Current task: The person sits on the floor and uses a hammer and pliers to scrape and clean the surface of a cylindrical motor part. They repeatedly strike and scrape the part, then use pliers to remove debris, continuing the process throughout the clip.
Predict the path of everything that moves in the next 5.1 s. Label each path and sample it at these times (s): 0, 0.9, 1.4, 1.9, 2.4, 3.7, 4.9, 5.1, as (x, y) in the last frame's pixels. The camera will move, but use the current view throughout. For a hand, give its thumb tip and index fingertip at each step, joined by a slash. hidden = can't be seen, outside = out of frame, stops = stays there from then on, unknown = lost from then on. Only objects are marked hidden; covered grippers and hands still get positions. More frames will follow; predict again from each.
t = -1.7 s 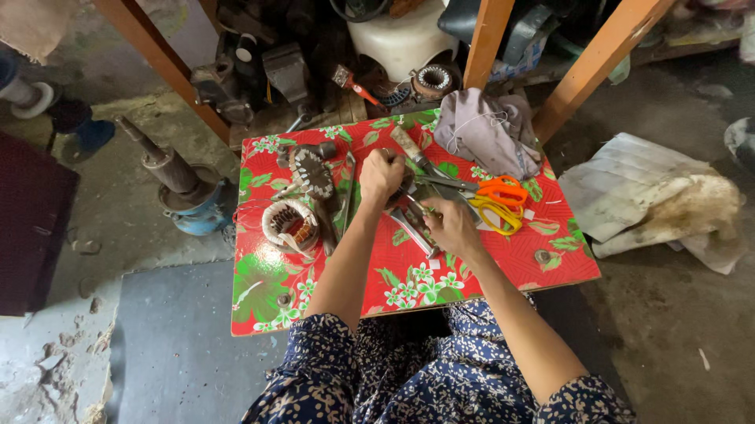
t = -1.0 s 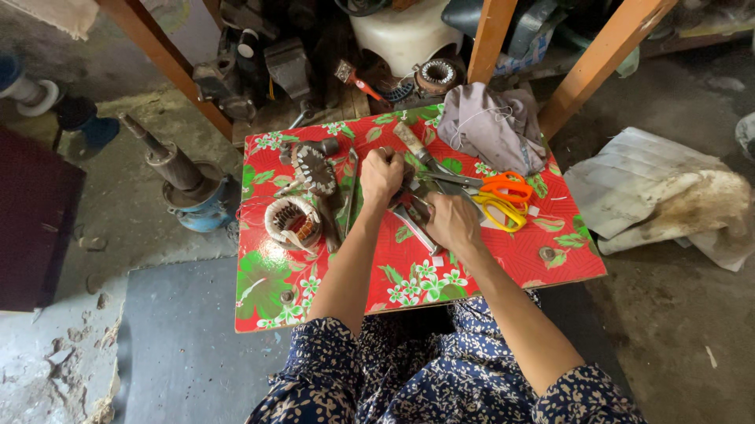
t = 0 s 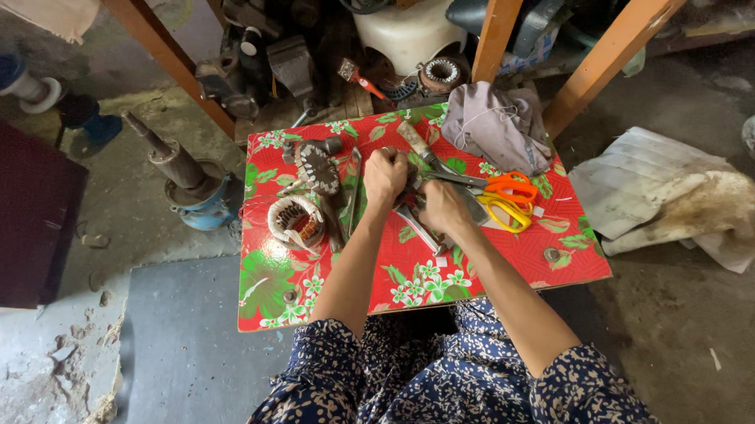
thin metal scraping tool: (422, 200) (420, 196) (428, 207) (427, 208) (418, 201) (438, 186) (437, 178) (443, 173)
left hand: (401, 152)/(400, 155) (402, 156)/(400, 158) (402, 154)/(401, 157) (401, 154)/(400, 156) (400, 154)/(402, 157) (374, 161)/(374, 178) (388, 168)/(399, 162) (381, 169)/(396, 163)
right hand: (427, 211)/(427, 201) (428, 202)/(427, 201) (437, 213)/(433, 206) (435, 214)/(432, 208) (425, 205)/(423, 199) (449, 199)/(450, 187) (447, 199)/(448, 182) (450, 200)/(449, 180)

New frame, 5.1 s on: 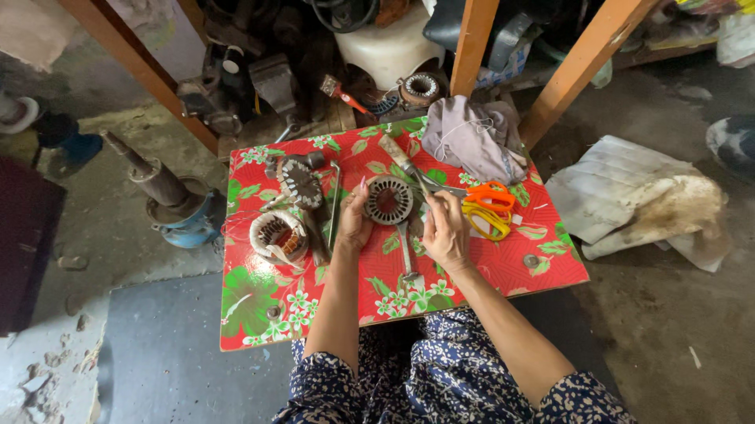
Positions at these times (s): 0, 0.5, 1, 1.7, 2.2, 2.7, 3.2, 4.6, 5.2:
thin metal scraping tool: (423, 190) (424, 210) (425, 214) (431, 215) (436, 217) (419, 211) hidden hidden hidden
left hand: (364, 186)/(378, 179) (364, 191)/(377, 182) (363, 190)/(375, 182) (364, 185)/(377, 184) (419, 222)/(368, 176) (404, 231)/(371, 172) (410, 225)/(363, 176) (398, 223)/(368, 180) (395, 221)/(371, 182)
right hand: (431, 215)/(429, 196) (427, 218)/(429, 204) (426, 219)/(430, 209) (430, 219)/(437, 211) (436, 221)/(446, 218) (421, 233)/(419, 220) (416, 231)/(419, 221) (402, 219)/(394, 208) (397, 217)/(389, 210)

